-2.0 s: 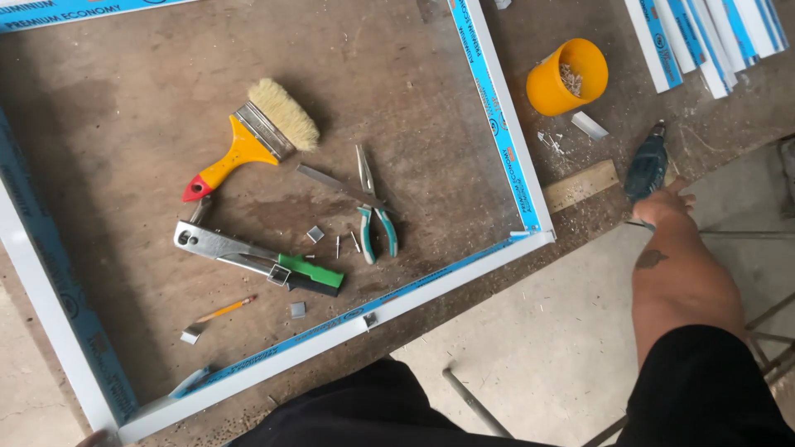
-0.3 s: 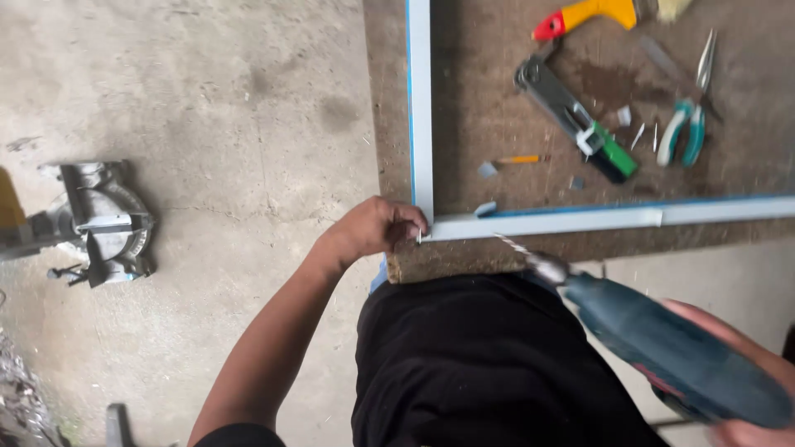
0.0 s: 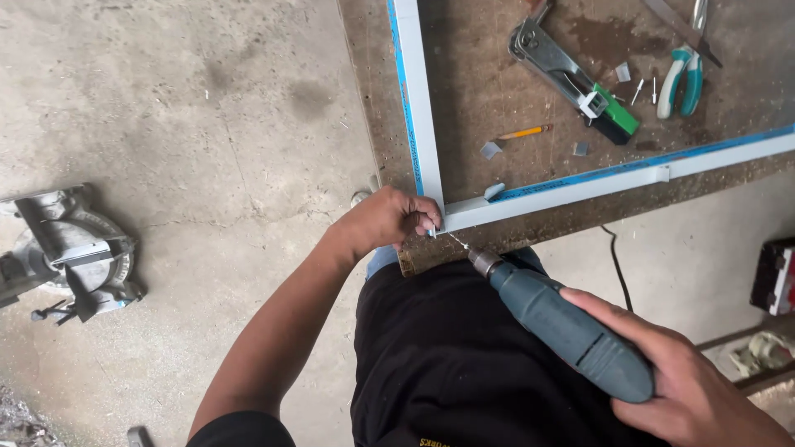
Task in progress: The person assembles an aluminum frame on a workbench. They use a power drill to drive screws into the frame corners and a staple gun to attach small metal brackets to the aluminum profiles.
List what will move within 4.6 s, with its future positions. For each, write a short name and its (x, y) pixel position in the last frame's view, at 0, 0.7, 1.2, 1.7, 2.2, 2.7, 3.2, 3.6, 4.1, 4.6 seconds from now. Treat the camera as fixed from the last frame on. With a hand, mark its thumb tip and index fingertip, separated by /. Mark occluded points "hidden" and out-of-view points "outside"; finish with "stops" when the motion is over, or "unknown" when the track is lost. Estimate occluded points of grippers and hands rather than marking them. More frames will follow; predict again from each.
dark teal power drill: (565, 325) (534, 315) (527, 318) (511, 322) (498, 321) (492, 319) (474, 320) (472, 318) stops
right hand: (613, 395)/(560, 288) (543, 381)/(533, 280) (530, 393)/(526, 282) (520, 381)/(509, 270) (499, 390)/(500, 274) (517, 391)/(492, 268) (502, 397)/(476, 276) (492, 393)/(475, 275) (486, 401)/(468, 276) (485, 397)/(468, 276)

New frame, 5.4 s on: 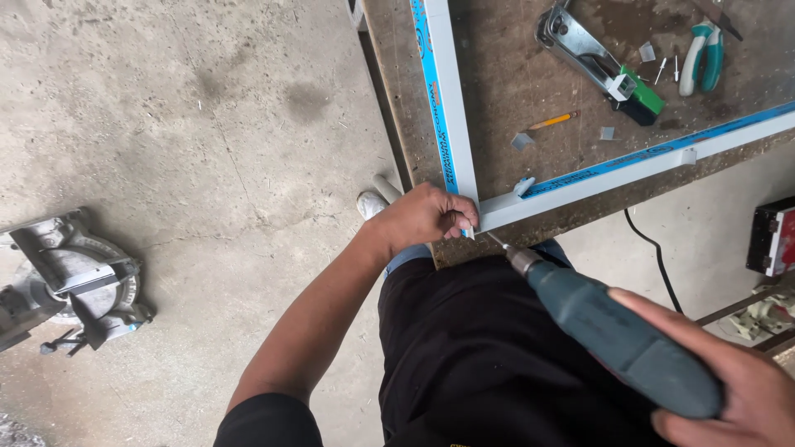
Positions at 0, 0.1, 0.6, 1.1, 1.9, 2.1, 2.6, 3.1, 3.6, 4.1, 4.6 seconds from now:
dark teal power drill: (615, 333) (652, 346) (657, 345) (667, 343) (661, 341) (658, 343) (732, 333) (530, 358) (509, 400) (511, 408) (490, 417)
left hand: (446, 219)/(473, 230) (454, 222)/(473, 230) (455, 220)/(472, 231) (465, 235)/(476, 239) (468, 229)/(475, 240) (465, 229)/(474, 241) (444, 239)/(455, 199) (451, 323)/(483, 314) (452, 428)/(465, 406) (452, 428)/(465, 408) (433, 435)/(444, 415)
right hand: (660, 410)/(611, 290) (671, 423)/(642, 296) (674, 413)/(664, 294) (681, 412)/(674, 295) (675, 405)/(669, 293) (674, 409)/(665, 293) (730, 407)/(741, 295) (674, 279)/(641, 230) (639, 99)/(613, 74) (505, 239)/(502, 224) (489, 240)/(478, 215)

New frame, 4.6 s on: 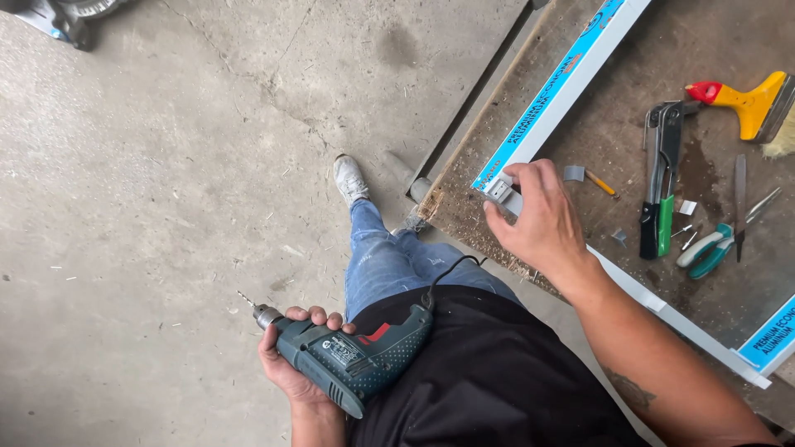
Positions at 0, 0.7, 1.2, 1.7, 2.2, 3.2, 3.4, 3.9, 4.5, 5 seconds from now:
dark teal power drill: (342, 356) (354, 344) (352, 334) stops
left hand: (273, 327)/(303, 318) (289, 314)/(317, 306) (287, 307)/(315, 301) (281, 306)/(308, 300) (279, 307)/(308, 301) (282, 310)/(311, 304) stops

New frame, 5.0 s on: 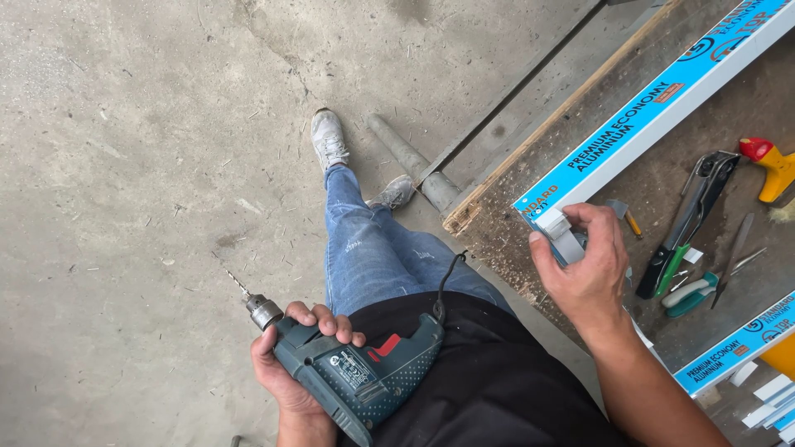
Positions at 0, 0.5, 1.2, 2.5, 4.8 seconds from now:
dark teal power drill: (352, 368) (350, 368) (515, 433) (704, 420) hidden
rivet gun with green and black handles: (687, 223) (687, 223) (687, 223) (687, 223) (224, 238)
left hand: (274, 329)/(310, 325) (271, 332)/(307, 327) (493, 386)/(523, 380) (738, 254)/(759, 209) (247, 328)/(250, 289)
right hand: (538, 234)/(568, 212) (537, 241)/(577, 208) outside/(569, 404) outside/(718, 426) (655, 252)/(652, 243)

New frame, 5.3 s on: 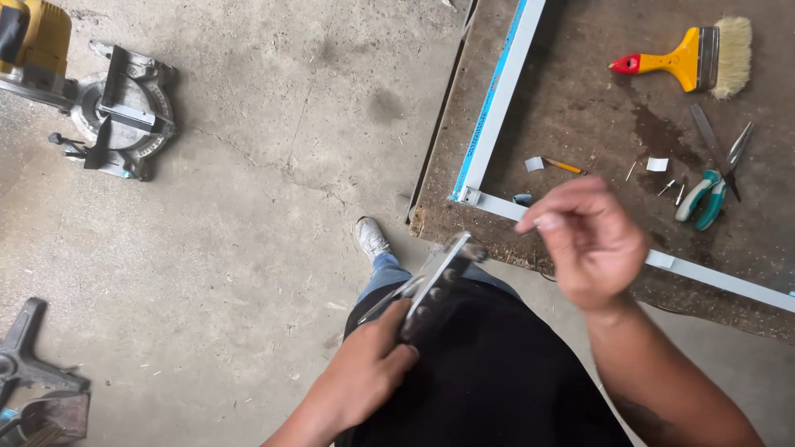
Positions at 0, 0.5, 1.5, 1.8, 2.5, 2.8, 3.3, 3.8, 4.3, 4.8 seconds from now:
rivet gun with green and black handles: (422, 296) (425, 299) (606, 299) (660, 309) (548, 247) (544, 244) (546, 239) (544, 237) (537, 235) (547, 230)
small blind rivet: hidden (512, 253) (708, 255) hidden hidden hidden hidden hidden hidden hidden
left hand: (410, 351)/(418, 322) (406, 350)/(415, 335) (562, 347)/(560, 340) (598, 347)/(613, 319) (466, 217)/(470, 176) (471, 216)/(474, 177) (472, 219)/(475, 178) (472, 216)/(477, 180) (474, 216)/(477, 188) (475, 214)/(477, 189)
right hand: (551, 212)/(553, 203) (521, 251)/(525, 242) (626, 321)/(561, 257) (716, 330)/(626, 306) (537, 264)/(535, 260) (534, 260)/(533, 253) (534, 256)/(544, 248) (535, 255)/(549, 247) (526, 250)/(536, 238) (564, 249)/(554, 242)

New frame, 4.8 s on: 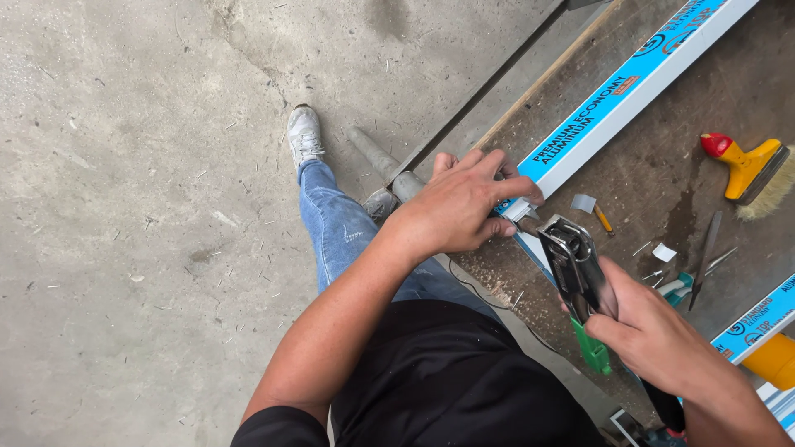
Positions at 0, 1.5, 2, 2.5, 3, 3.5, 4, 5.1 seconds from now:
rivet gun with green and black handles: (581, 288) (586, 292) (583, 291) (583, 289) (582, 288) (638, 297) (642, 226) (611, 180)
right hand: (592, 321)/(578, 303) (592, 320)/(562, 292) (588, 323)/(558, 288) (579, 321)/(561, 288) (554, 295)/(595, 303) (609, 305)/(621, 304) (616, 209)/(653, 199) (541, 208)/(513, 208)

